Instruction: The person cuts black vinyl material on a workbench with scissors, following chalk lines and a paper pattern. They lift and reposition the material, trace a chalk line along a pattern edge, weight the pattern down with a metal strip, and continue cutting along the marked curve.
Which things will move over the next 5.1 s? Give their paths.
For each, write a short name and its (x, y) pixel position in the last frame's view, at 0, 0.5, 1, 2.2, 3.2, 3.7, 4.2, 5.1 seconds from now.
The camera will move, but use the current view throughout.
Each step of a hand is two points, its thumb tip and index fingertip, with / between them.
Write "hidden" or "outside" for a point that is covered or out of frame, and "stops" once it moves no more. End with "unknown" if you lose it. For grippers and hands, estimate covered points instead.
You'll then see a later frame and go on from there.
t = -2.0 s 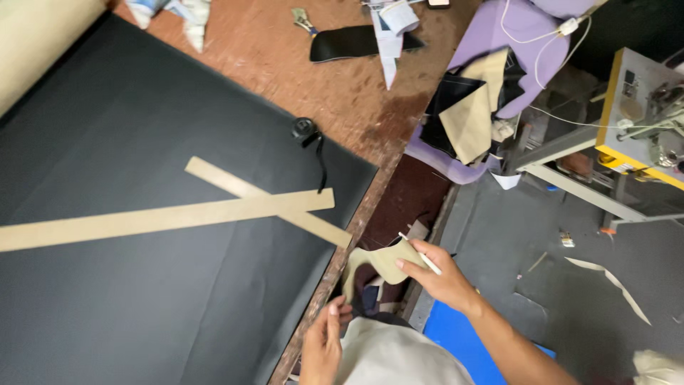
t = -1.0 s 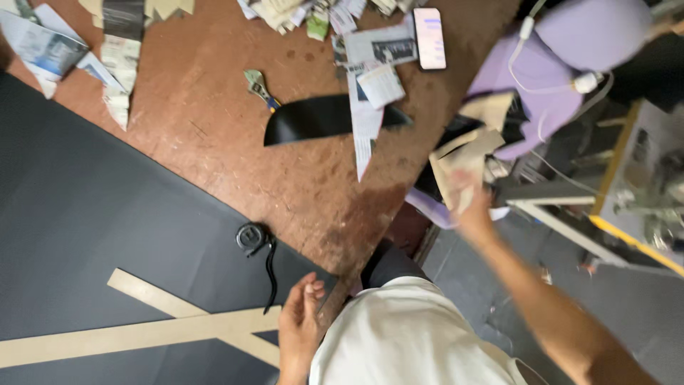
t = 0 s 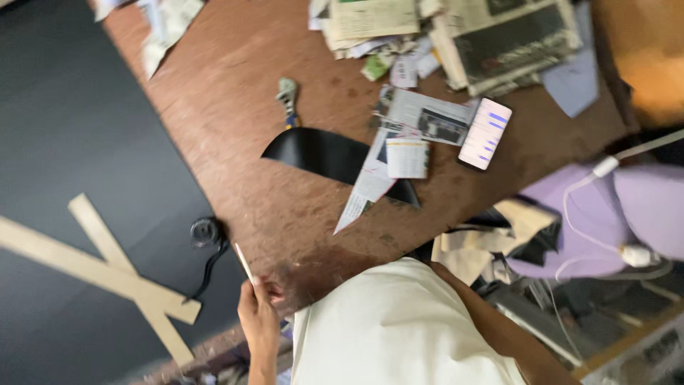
white marking pen: (245, 264) (223, 280) (213, 274) (247, 277) (330, 280) (229, 358) (151, 354) (4, 356)
left hand: (257, 280)/(270, 279) (239, 297)/(252, 296) (225, 287)/(237, 291) (259, 292)/(273, 292) (321, 307)/(318, 295) outside/(232, 375) outside outside
right hand: (410, 267)/(407, 260) (403, 249)/(398, 250) (397, 241)/(390, 248) (404, 263)/(398, 268) (345, 292)/(333, 284) (240, 373)/(228, 363) (147, 356)/(156, 360) outside/(10, 352)

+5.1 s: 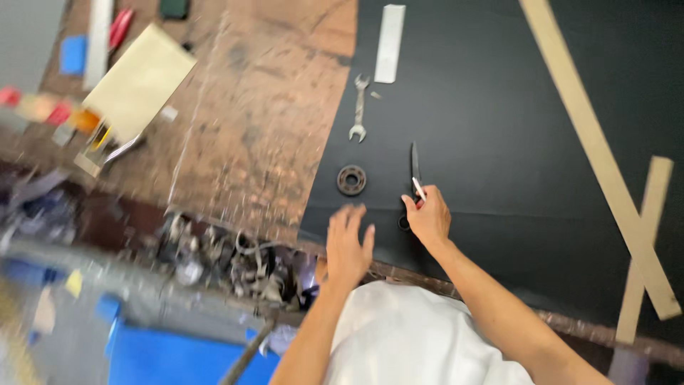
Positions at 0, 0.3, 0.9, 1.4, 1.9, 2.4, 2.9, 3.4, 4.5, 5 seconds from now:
white marking pen: (419, 189) (451, 194) (437, 145) (390, 130) (420, 361) (473, 279) (468, 204) (470, 202) outside outside
red and black scissors: (414, 187) (426, 188) (472, 183) (472, 183) (472, 183) (472, 183) (475, 176) (470, 180) (627, 200) (627, 200)
round metal bearing: (351, 180) (364, 177) (265, 140) (247, 128) (247, 128) hidden hidden hidden hidden hidden
open-ended steel wrench: (359, 108) (359, 108) (359, 108) (359, 108) (351, 120) (275, 58) (271, 63) hidden hidden hidden
flat metal strip: (390, 44) (390, 44) (390, 44) (390, 44) (390, 44) (390, 44) (372, 39) (277, 47) hidden hidden
left hand: (373, 229)/(364, 208) (378, 204)/(384, 180) (284, 164)/(284, 144) (346, 139)/(348, 121) (346, 130)/(358, 109) (325, 65)/(326, 48) (376, 87)/(385, 61) (299, 75)/(291, 57) unknown
right hand: (401, 191)/(421, 190) (434, 193)/(452, 194) (424, 139)/(435, 140) (381, 129)/(386, 134) (405, 357)/(408, 356) (464, 264)/(467, 265) (460, 191)/(483, 193) (461, 198)/(473, 201) outside outside

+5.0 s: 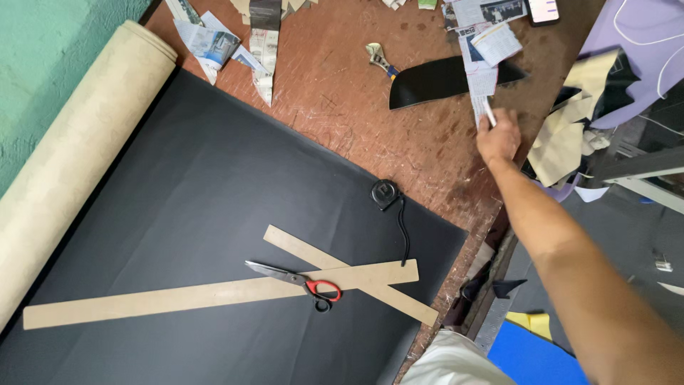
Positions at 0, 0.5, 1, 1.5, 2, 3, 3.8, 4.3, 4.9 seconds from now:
white marking pen: (489, 112) (467, 113) (357, 231) (483, 91) (455, 52) (471, 32) (353, 137) (344, 82) (334, 16)
short pointed newspaper pattern: (481, 80) (460, 69) (357, 185) (280, 267) (179, 214) (170, 209) stops
newspaper pattern with teal print and yellow stripe: (496, 43) (496, 43) (496, 43) (496, 43) (419, 42) (308, 147) stops
newspaper pattern with dark group photo: (486, 11) (486, 11) (486, 11) (486, 11) (486, 11) (473, 4) (275, 165) (226, 207) (226, 207)
right hand: (480, 107)/(489, 105) (458, 111)/(467, 92) (374, 232)/(361, 224) (469, 100)/(476, 87) (437, 57)/(443, 50) (457, 29)/(474, 5) (360, 135)/(351, 123) unknown

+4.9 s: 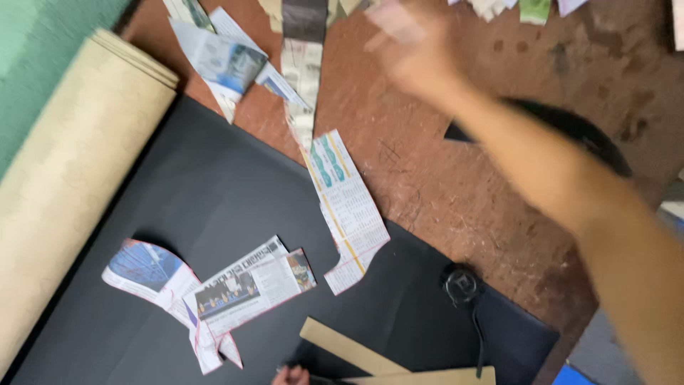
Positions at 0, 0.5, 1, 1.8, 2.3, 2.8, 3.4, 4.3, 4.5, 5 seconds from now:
white marking pen: (395, 21) (258, 108) (383, 345) outside outside outside outside outside outside outside
long curved newspaper pattern with blue tip: (219, 62) (234, 105) outside outside outside outside outside outside outside outside
left hand: (291, 353)/(278, 346) outside/(282, 383) outside/(321, 378) outside outside outside outside outside outside outside
right hand: (377, 36)/(379, 15) (260, 130)/(253, 107) (374, 363)/(359, 348) outside outside outside outside outside outside outside

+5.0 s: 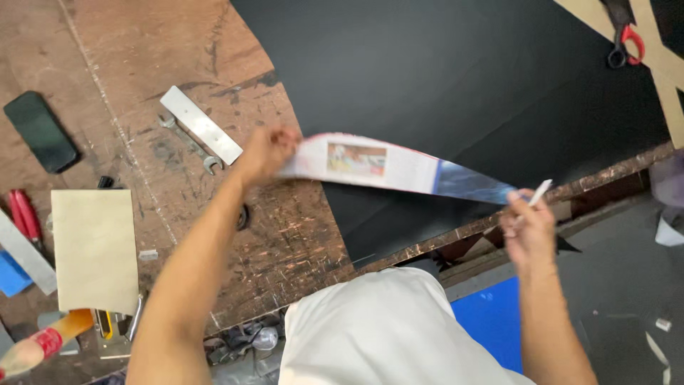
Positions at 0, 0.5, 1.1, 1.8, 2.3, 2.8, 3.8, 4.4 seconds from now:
white marking pen: (539, 194) (412, 236) (401, 238) (393, 188) (419, 148) stops
long curved newspaper pattern with blue tip: (385, 166) (350, 131) (342, 122) (337, 125) (341, 132) stops
left hand: (297, 144)/(300, 139) (324, 51)/(328, 25) (367, 150)/(354, 109) (364, 150)/(350, 103) (363, 184)/(348, 133) (358, 197)/(352, 142) stops
right hand: (510, 195)/(516, 197) (395, 233)/(399, 237) (388, 247)/(389, 248) (387, 188)/(392, 184) (365, 210)/(366, 170) (359, 226)/(358, 186) (356, 227)/(357, 185) (357, 238)/(357, 187)

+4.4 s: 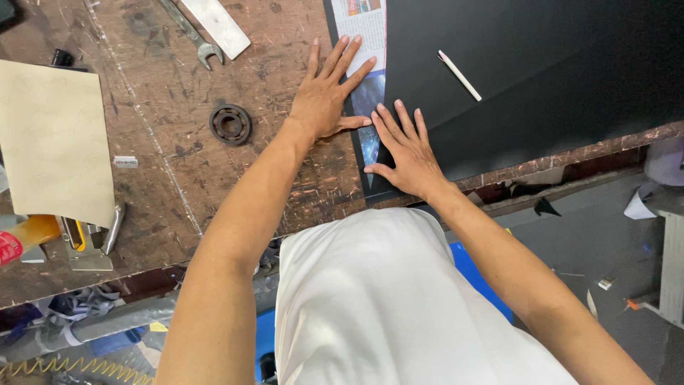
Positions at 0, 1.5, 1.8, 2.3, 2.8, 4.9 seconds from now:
left hand: (375, 130)/(380, 53) (373, 129)/(381, 46) (378, 95)/(379, 32) unknown

